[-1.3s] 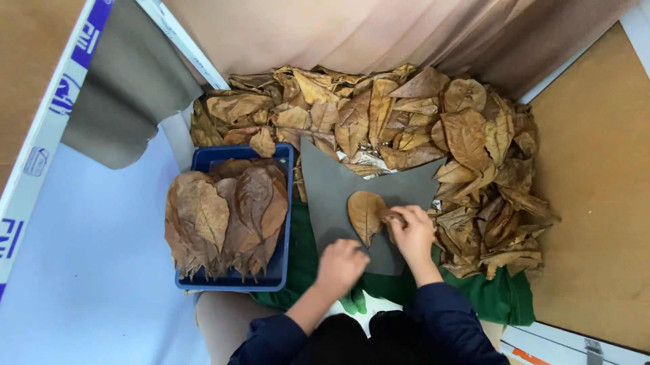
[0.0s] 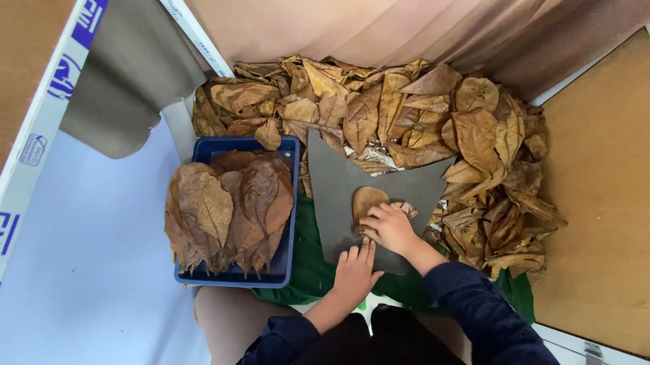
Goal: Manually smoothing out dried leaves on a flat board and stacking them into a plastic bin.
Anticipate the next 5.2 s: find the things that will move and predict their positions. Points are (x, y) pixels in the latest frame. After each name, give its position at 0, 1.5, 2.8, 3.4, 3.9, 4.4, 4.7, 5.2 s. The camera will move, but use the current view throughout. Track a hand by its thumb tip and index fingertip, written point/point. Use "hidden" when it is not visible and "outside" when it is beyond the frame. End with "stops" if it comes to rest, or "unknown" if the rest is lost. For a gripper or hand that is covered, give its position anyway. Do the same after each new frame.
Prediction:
crumpled brown-stained wiping cloth: (402, 211) (404, 181) (410, 216) (401, 207) (396, 204) (402, 200) (410, 196) (401, 232)
left hand: (383, 272)/(372, 241) (380, 235)/(375, 239) (387, 272)/(375, 244) (386, 271)/(376, 246) (386, 270)/(376, 245) (383, 270)/(376, 247) (382, 262)/(375, 248) (372, 217)/(360, 209)
right hand: (362, 229)/(361, 222) (401, 175)/(408, 170) (372, 223)/(367, 218) (366, 222)/(361, 215) (365, 226)/(361, 221) (370, 209)/(363, 208) (372, 187)/(373, 182) (400, 228)/(402, 219)

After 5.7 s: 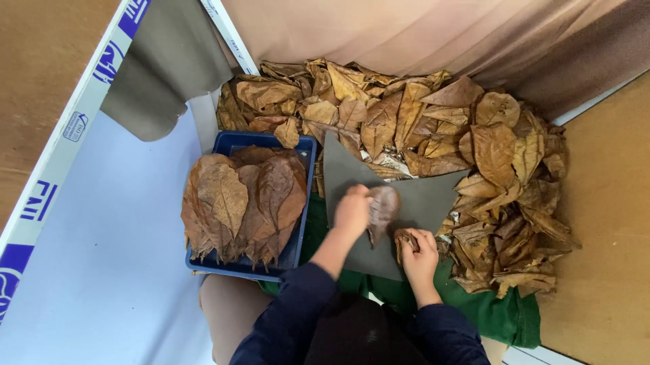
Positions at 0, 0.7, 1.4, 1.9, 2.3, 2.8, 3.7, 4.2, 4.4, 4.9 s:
crumpled brown-stained wiping cloth: (404, 241) (389, 238) (437, 243) (390, 236) (419, 239) (398, 193) (411, 216) (414, 215) (421, 209) (426, 218)
small oval reddish-brown leaf: (381, 211) (269, 191) (279, 191) stops
broad tan leaf with folded tip: hidden hidden hidden (454, 115) (385, 217) (378, 219) stops
left hand: (371, 199)/(365, 196) (276, 189)/(258, 169) (502, 193)/(516, 188) (442, 137)/(448, 124) (379, 258)/(389, 252) (380, 264)/(383, 258) (376, 260)/(382, 256) (374, 259)/(379, 260) (374, 262)/(380, 257) (383, 256)/(380, 261)
right hand: (404, 238)/(407, 231) (391, 242)/(390, 232) (390, 247)/(396, 243) (386, 240)/(392, 230) (419, 233)/(421, 228) (389, 195)/(395, 191) (372, 230)/(368, 226) (378, 222)/(372, 219) (382, 202)/(385, 206) (385, 218)/(389, 213)

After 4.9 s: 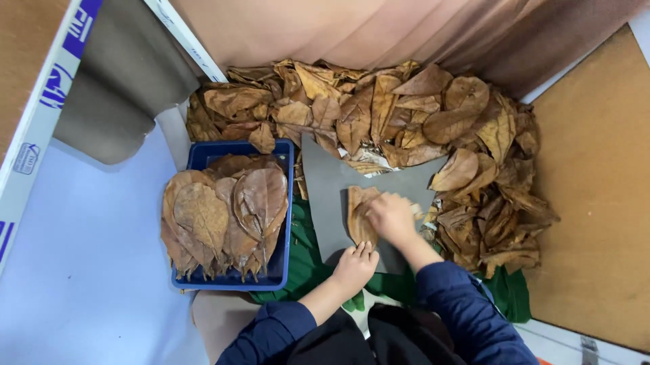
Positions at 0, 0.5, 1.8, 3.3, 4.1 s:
crumpled brown-stained wiping cloth: (411, 210) (427, 204) (425, 221) (382, 220) (400, 198)
broad tan leaf with folded tip: (363, 213) (353, 182) (374, 208) (370, 206) (363, 211)
left hand: (372, 253)/(370, 257) (348, 218)/(344, 220) (373, 269)/(365, 246) (374, 272)/(366, 245) (380, 280)/(366, 245)
right hand: (371, 214)/(375, 209) (433, 191)/(428, 186) (387, 207)/(390, 206) (380, 219)/(379, 215) (367, 204)/(360, 207)

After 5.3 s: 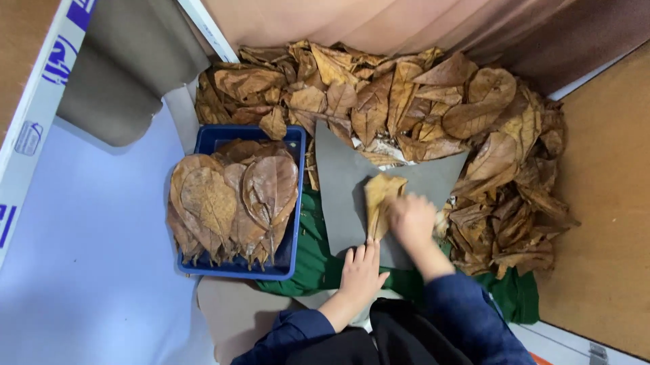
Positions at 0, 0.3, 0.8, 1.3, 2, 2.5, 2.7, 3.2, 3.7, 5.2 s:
crumpled brown-stained wiping cloth: (437, 219) (407, 201) (417, 192) (398, 169) (386, 158) (421, 242) (416, 242) (394, 242) (382, 232) (383, 218)
broad tan leaf with folded tip: (382, 203) (379, 205) (384, 205) (380, 204) (378, 203) (364, 203) (262, 189) (280, 184) (278, 191) (278, 191)
narrow tan veined leaf: (370, 109) (370, 109) (370, 109) (370, 109) (370, 109) (370, 109) (370, 109) (370, 109) (370, 109) (381, 199)
left hand: (387, 273)/(376, 240) (385, 273)/(376, 240) (384, 273)/(376, 240) (384, 276)/(376, 242) (382, 259)/(375, 235) (348, 216)/(346, 215) (257, 216)/(257, 216) (294, 222)/(278, 196) (367, 154)/(355, 154) (397, 275)/(395, 243)
right hand: (394, 203)/(393, 204) (414, 197)/(408, 193) (417, 188)/(418, 182) (393, 168)/(396, 164) (386, 156)/(386, 151) (423, 235)/(421, 226) (418, 235)/(418, 226) (396, 239)/(393, 231) (382, 238)/(383, 226) (383, 212)/(379, 208)

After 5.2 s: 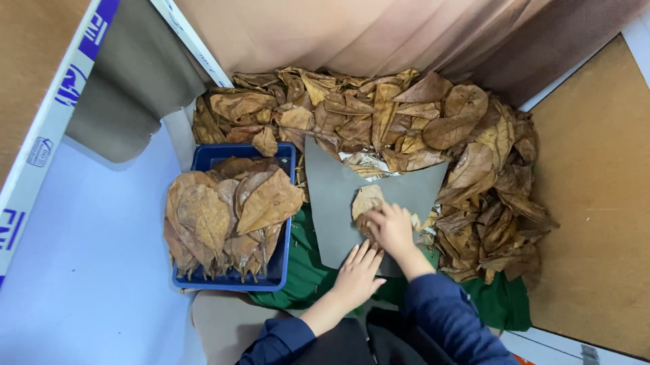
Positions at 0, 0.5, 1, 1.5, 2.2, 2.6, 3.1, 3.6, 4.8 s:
crumpled brown-stained wiping cloth: (370, 225) (371, 237) (371, 211) (364, 192) (387, 202) (421, 232) (400, 216) (391, 215) (381, 206)
left hand: (385, 280)/(382, 249) (387, 284)/(378, 249) (388, 283)/(379, 249) (387, 280)/(379, 250) (377, 235)/(375, 238) (360, 235)/(358, 240) (372, 274)/(363, 247) stops
right hand: (369, 219)/(365, 216) (368, 236)/(366, 230) (377, 210)/(369, 215) (362, 190)/(362, 185) (384, 193)/(385, 189) (424, 223)/(424, 215) (359, 218)/(360, 213) (354, 232)/(352, 226) (347, 227)/(347, 225)

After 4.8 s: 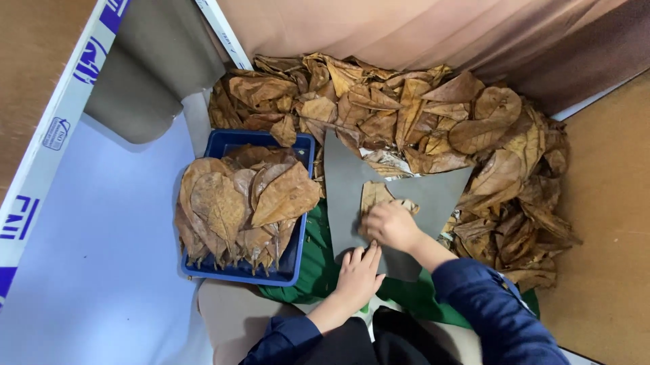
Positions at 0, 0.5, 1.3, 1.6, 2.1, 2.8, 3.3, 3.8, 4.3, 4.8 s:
crumpled brown-stained wiping cloth: (402, 209) (408, 215) (399, 243) (389, 237) (388, 237) (391, 237) (413, 250) (427, 257) (381, 238) (401, 209)
narrow tan veined leaf: (375, 206) (379, 213) (289, 188) (288, 189) (294, 195) stops
wrinkled brown dried leaf: (435, 161) (435, 161) (435, 161) (435, 161) (443, 160) (456, 138) (414, 136) (383, 198) (383, 212) (379, 214)
left hand: (383, 274)/(378, 246) (369, 222)/(354, 214) (295, 209)/(295, 188) (292, 205)/(290, 184) (438, 183)/(444, 175) (444, 134)/(441, 131) (415, 109)/(402, 113) (391, 215)/(373, 213) (389, 288)/(384, 253) (392, 289)/(384, 255)
right hand: (365, 227)/(365, 225) (405, 207)/(408, 200) (398, 240)/(399, 232) (390, 241)/(391, 233) (389, 246)/(393, 231) (392, 240)/(395, 232) (416, 249)/(417, 237) (429, 251)/(431, 241) (376, 237)/(378, 229) (414, 210)/(406, 220)

